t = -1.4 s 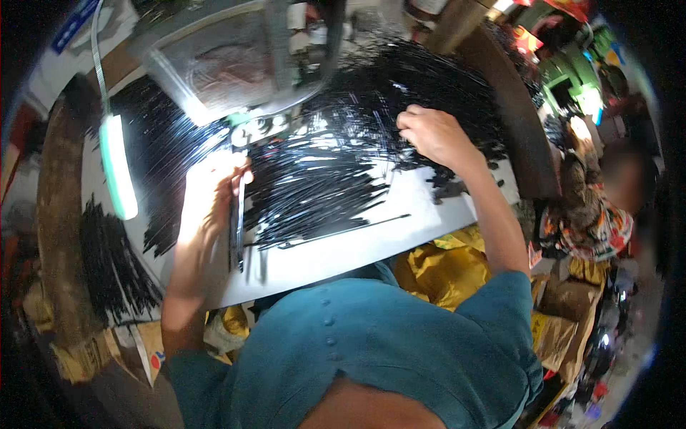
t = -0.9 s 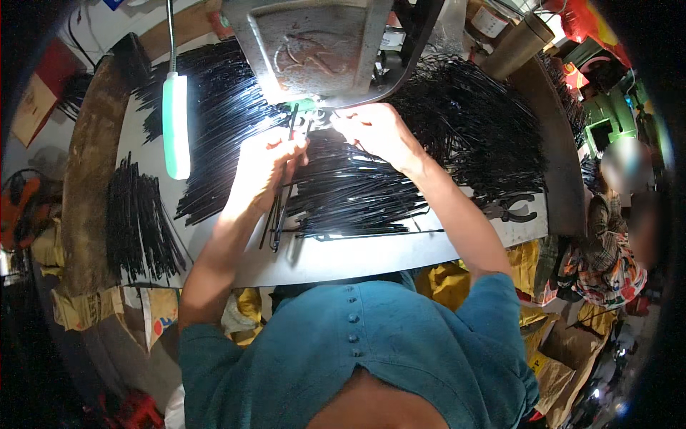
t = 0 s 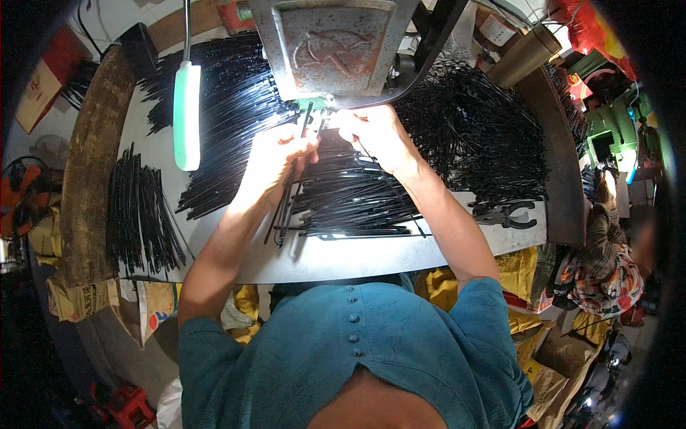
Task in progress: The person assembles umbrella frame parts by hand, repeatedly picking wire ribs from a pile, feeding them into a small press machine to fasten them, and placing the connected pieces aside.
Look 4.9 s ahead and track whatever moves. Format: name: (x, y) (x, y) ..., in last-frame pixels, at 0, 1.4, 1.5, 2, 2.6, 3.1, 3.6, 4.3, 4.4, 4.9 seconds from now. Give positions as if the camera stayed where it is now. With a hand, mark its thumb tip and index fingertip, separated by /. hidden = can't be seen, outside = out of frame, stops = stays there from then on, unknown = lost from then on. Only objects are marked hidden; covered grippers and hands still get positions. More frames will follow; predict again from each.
long thin black wire rib: (382, 167) (341, 180) (339, 183) (312, 183) hidden hidden hidden hidden hidden hidden
short black metal strut: hidden hidden hidden hidden hidden hidden (319, 147) (329, 155) (330, 159) (304, 156)
short thin hooked wire: hidden hidden hidden hidden hidden (435, 166) (364, 134) (355, 136) (354, 132) (387, 131)
left hand: (313, 141)/(316, 140) (320, 135)/(319, 142) (314, 134)/(315, 141) (303, 130)/(307, 138) (244, 177)/(243, 168) (323, 173)/(325, 165) (312, 157)/(311, 157) (324, 163)/(321, 170) (333, 177)/(325, 181) (319, 157)/(318, 163)
right hand: (344, 116)/(345, 130) (332, 118)/(331, 133) (332, 118)/(326, 132) (406, 113)/(401, 113) (416, 145)/(422, 144) (425, 152)/(431, 159) (367, 136)/(364, 140) (357, 137)/(355, 143) (356, 136)/(356, 142) (389, 120)/(387, 125)

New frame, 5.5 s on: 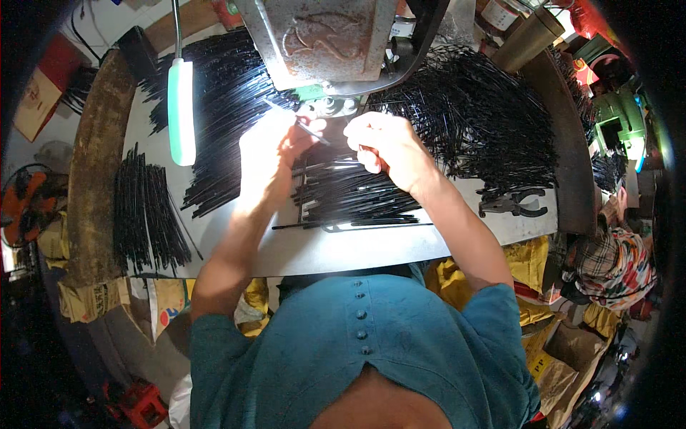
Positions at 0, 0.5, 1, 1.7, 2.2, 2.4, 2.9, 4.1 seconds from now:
short black metal strut: (297, 121) (305, 113) (306, 116) (307, 116) (308, 115) (308, 115) (310, 113) (374, 101)
short thin hooked wire: (359, 143) (355, 110) (359, 122) (358, 119) (359, 122) (360, 122) (362, 123) (374, 105)
left hand: (289, 136)/(302, 123) (308, 118)/(308, 110) (311, 123)/(309, 113) (310, 123)/(309, 112) (310, 120)/(311, 111) (308, 117)/(310, 108) (308, 118)/(309, 107) (293, 132)/(296, 114)
right hand: (358, 129)/(352, 132) (356, 107)/(357, 98) (350, 112)/(349, 122) (347, 110)/(349, 121) (345, 111)/(347, 120) (348, 111)/(347, 120) (350, 112)/(346, 121) (356, 118)/(359, 110)

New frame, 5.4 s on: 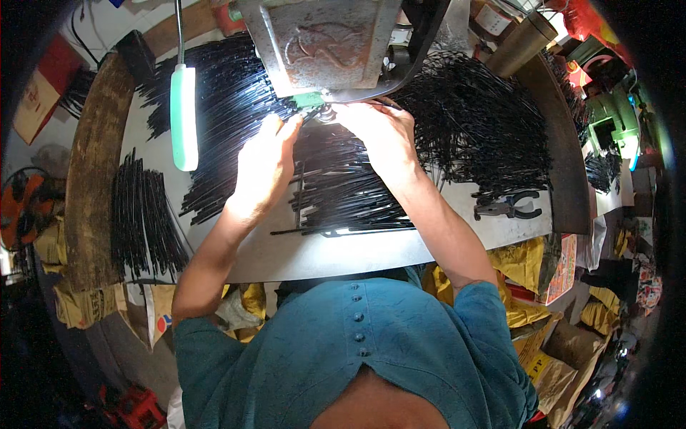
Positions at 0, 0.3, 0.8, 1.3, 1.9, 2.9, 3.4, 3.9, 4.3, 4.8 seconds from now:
short black metal strut: (367, 103) (369, 103) (337, 141) (355, 111) (354, 105) (355, 107) (330, 133) (305, 161) (299, 178) (306, 149)
folded black umbrella rib assembly: (284, 125) (283, 126) (315, 184) (312, 116) (310, 104) (313, 107) (309, 105) (295, 172) (290, 185) (287, 175)
long thin black wire rib: hidden hidden hidden hidden hidden hidden hidden hidden (445, 148) (395, 161)
left hand: (285, 138)/(297, 118) (288, 137)/(295, 118) (322, 173)/(325, 184) (326, 151)/(330, 144) (293, 101)/(304, 107) (298, 105)/(309, 113) (292, 108)/(300, 113) (282, 121)/(290, 124) (303, 137)/(309, 134) (304, 141)/(307, 138)
right hand: (354, 109)/(351, 106) (374, 103)/(368, 101) (328, 143)/(328, 148) (371, 98)/(361, 99) (375, 97)/(362, 98) (373, 105)/(361, 103) (428, 122)/(427, 123) (482, 141)/(482, 136) (432, 100)/(448, 101) (340, 125)/(346, 131)

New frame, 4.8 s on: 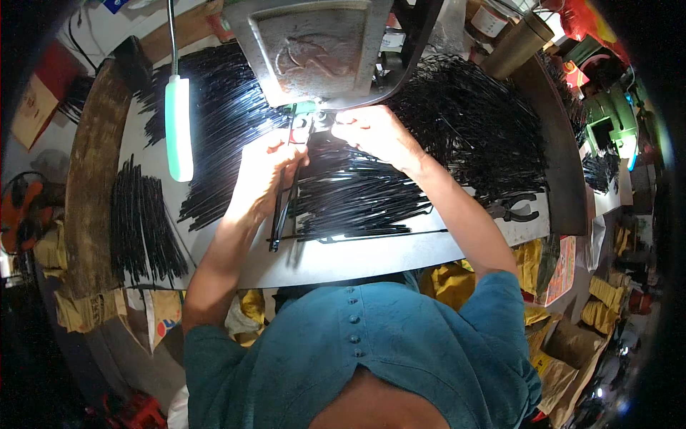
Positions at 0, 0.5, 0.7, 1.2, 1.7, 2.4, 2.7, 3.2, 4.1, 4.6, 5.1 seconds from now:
folded black umbrella rib assembly: (283, 182) (284, 182) (284, 182) (286, 181) (288, 182) (276, 193) (275, 187) (275, 181) (312, 187) (304, 179) (295, 177)
long thin black wire rib: (390, 166) (380, 169) (380, 169) (380, 170) (380, 170) (331, 178) (318, 181) (285, 182) (328, 196) (327, 186) (321, 184)
left hand: (299, 148)/(302, 145) (303, 150)/(304, 146) (305, 149)/(305, 143) (306, 150)/(306, 145) (308, 150)/(308, 144) (281, 152)/(287, 150) (289, 140)/(286, 151) (284, 142)/(282, 146) (310, 148)/(316, 153) (318, 141)/(318, 144) (309, 139)/(309, 141)
right hand: (335, 131)/(341, 137) (337, 119)/(337, 130) (334, 118)/(335, 126) (332, 118)/(335, 125) (336, 118)/(335, 128) (316, 124)/(311, 126) (305, 123)/(309, 133) (295, 123)/(301, 133) (335, 135)/(327, 138) (328, 122)/(322, 134) (334, 121)/(330, 134)

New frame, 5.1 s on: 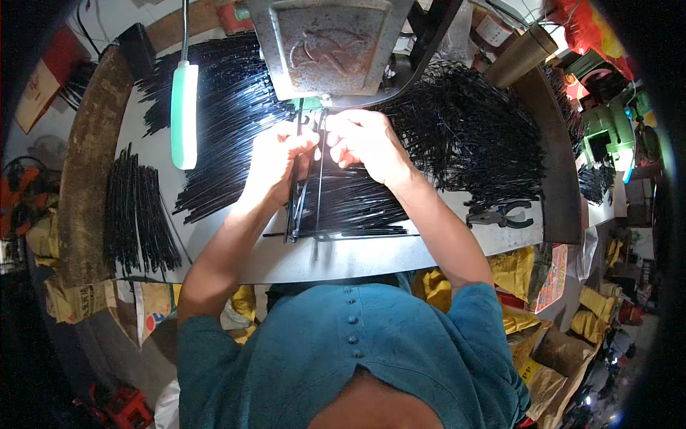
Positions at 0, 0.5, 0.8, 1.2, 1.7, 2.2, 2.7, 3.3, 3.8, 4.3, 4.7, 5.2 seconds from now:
folded black umbrella rib assembly: (295, 174) (212, 179) hidden hidden hidden hidden hidden hidden hidden hidden hidden hidden
long thin black wire rib: (320, 182) (217, 184) hidden hidden hidden hidden hidden hidden hidden hidden hidden hidden
short black metal strut: hidden hidden hidden hidden (301, 141) (301, 126) (289, 119) (297, 125) (296, 124) (298, 122) (300, 118) (307, 117)
short thin hooked wire: hidden hidden hidden (407, 140) (366, 117) (352, 131) (357, 133) (353, 136) (351, 134) (352, 133) (351, 133) (345, 132)
left hand: (311, 137)/(311, 138) (213, 164)/(211, 162) (251, 186)/(238, 184) (295, 184)/(288, 184) (295, 146)/(300, 145) (298, 134)/(301, 123) (283, 130)/(285, 125) (301, 129)/(305, 113) (305, 130)/(299, 118) stops
right hand: (338, 119)/(332, 132) (410, 106)/(406, 109) (405, 110)/(401, 114) (407, 130)/(409, 133) (375, 117)/(371, 113) (349, 134)/(348, 131) (347, 121)/(357, 138) (342, 122)/(349, 138) (343, 119)/(346, 131) (341, 119)/(348, 127) (338, 119)/(349, 126) (337, 121)/(345, 132)

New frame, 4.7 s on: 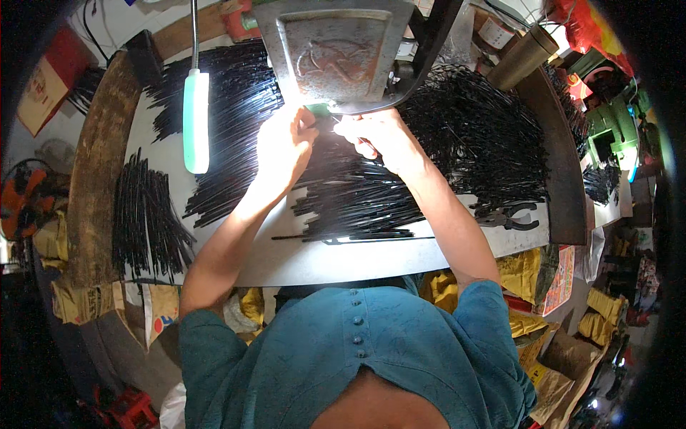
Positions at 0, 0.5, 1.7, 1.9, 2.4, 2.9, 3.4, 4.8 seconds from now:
short black metal strut: (308, 124) (314, 124) (382, 125) (380, 120) stops
short thin hooked wire: (357, 139) (352, 138) hidden hidden hidden hidden (371, 123) (376, 125)
folded black umbrella rib assembly: hidden hidden hidden (259, 150) (279, 131) (283, 134) (287, 138) (292, 137)
left hand: (313, 130)/(307, 124) (316, 133)/(311, 125) (253, 176)/(254, 172) (255, 161)/(257, 160) (275, 141)/(280, 135) (258, 137)/(258, 134) (303, 146)/(302, 130) (302, 143)/(301, 129)
right hand: (344, 126)/(355, 132) (343, 128)/(352, 138) (374, 119)/(370, 125) (366, 124)/(367, 126) (358, 123)/(361, 126) (335, 123)/(343, 118) (356, 123)/(359, 118) (364, 126)/(368, 123)

